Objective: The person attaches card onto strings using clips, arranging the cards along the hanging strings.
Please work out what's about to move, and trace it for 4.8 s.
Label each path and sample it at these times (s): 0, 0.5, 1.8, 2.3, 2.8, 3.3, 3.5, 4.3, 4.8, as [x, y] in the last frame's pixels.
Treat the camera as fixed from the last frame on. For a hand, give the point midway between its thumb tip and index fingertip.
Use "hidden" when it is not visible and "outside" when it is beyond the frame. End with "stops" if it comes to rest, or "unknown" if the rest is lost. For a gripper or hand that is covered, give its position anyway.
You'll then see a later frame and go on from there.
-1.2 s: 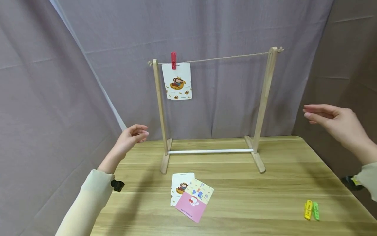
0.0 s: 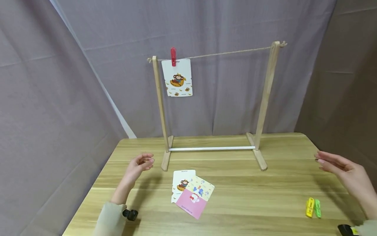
pink and yellow cartoon card: [195, 197] [195, 197] [195, 197] [195, 197] [196, 197] [196, 197] [195, 197] [193, 195] [192, 190]
left hand: [160, 158] [166, 166] [190, 182] [193, 184] [195, 184] [196, 186] [196, 186] [195, 184] [194, 179]
right hand: [322, 156] [323, 166] [317, 170] [318, 172] [317, 172] [319, 175] [318, 176] [318, 181] [320, 184]

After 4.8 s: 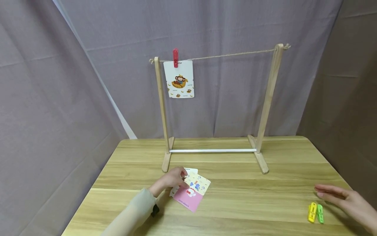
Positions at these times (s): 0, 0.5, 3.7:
yellow clip: [312, 212] [312, 212] [305, 201]
right hand: [322, 188] [323, 195] [312, 197]

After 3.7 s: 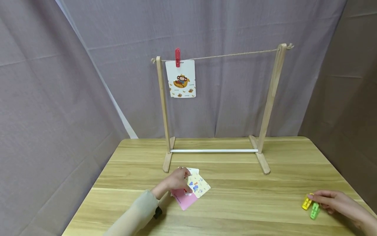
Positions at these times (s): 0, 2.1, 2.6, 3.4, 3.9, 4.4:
yellow clip: [307, 202] hidden [307, 176] [302, 168] [299, 167] [295, 167]

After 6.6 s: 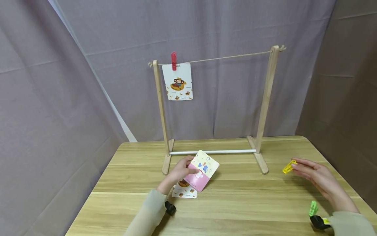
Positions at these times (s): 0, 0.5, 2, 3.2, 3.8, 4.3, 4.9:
pink and yellow cartoon card: [201, 171] [204, 160] [217, 103] [211, 85] [211, 80] [210, 80] [213, 80]
yellow clip: [289, 167] [289, 167] [289, 167] [290, 167] [292, 168] [290, 168] [293, 154]
left hand: [204, 166] [207, 157] [220, 104] [214, 87] [214, 81] stops
right hand: [299, 163] [299, 163] [299, 163] [300, 163] [301, 163] [300, 164] [303, 150]

